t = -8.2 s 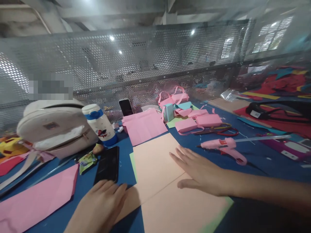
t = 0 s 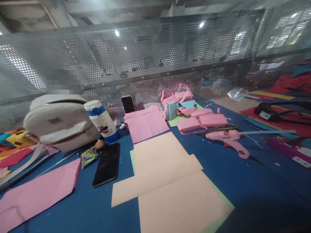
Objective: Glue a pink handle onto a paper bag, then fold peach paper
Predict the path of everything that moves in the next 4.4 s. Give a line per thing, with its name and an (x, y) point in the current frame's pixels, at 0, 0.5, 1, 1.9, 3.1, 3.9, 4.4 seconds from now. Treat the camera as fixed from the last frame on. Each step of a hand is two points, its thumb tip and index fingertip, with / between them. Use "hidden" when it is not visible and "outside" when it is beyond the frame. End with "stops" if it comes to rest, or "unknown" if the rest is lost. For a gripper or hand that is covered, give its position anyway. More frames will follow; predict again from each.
creased peach paper sheet: (159, 179) (161, 177) (164, 176) (165, 189) (181, 182) (177, 185) (173, 175)

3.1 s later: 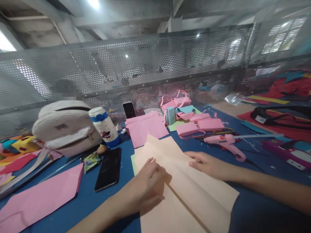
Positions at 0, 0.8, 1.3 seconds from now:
creased peach paper sheet: (182, 188) (179, 191) (174, 180)
left hand: (161, 194)/(171, 178) (149, 197)/(153, 189) (143, 204)/(146, 205)
right hand: (186, 164)/(175, 158) (198, 172)/(188, 176) (197, 179)/(204, 185)

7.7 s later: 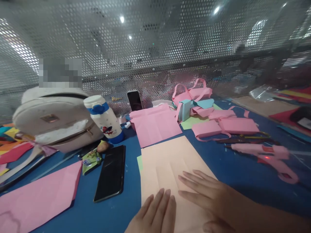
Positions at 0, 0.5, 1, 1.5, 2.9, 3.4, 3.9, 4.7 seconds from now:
creased peach paper sheet: (179, 191) (181, 173) (186, 181) (198, 206) (210, 232) outside outside outside
left hand: (173, 227)/(174, 200) (145, 216)/(174, 171) (206, 221)/(215, 195) (171, 182)/(167, 189) (172, 190)/(162, 200) (172, 190)/(162, 202) (174, 191)/(165, 198) (161, 185)/(158, 195)
right hand: (202, 232)/(179, 194) (221, 207)/(199, 172) (200, 170)/(190, 157) (204, 191)/(189, 170) (212, 197)/(193, 165) (211, 197)/(192, 164) (212, 198)/(193, 165) (213, 206)/(192, 171)

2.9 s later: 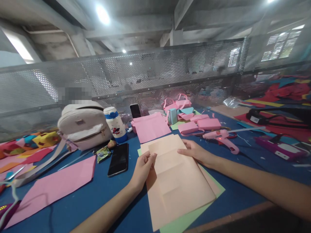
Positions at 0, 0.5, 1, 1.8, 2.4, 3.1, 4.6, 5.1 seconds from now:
left hand: (158, 152)/(153, 163) (158, 152)/(153, 164) (158, 152)/(155, 161) (151, 149)/(151, 160) (157, 153)/(150, 165) (158, 152)/(150, 164) (157, 152)/(154, 162) (157, 150)/(154, 158)
right hand: (178, 152)/(172, 144) (177, 152)/(172, 143) (178, 152)/(172, 143) (177, 155)/(171, 146) (178, 152)/(172, 143) (177, 152)/(172, 143) (178, 146)/(177, 145) (178, 143)/(181, 143)

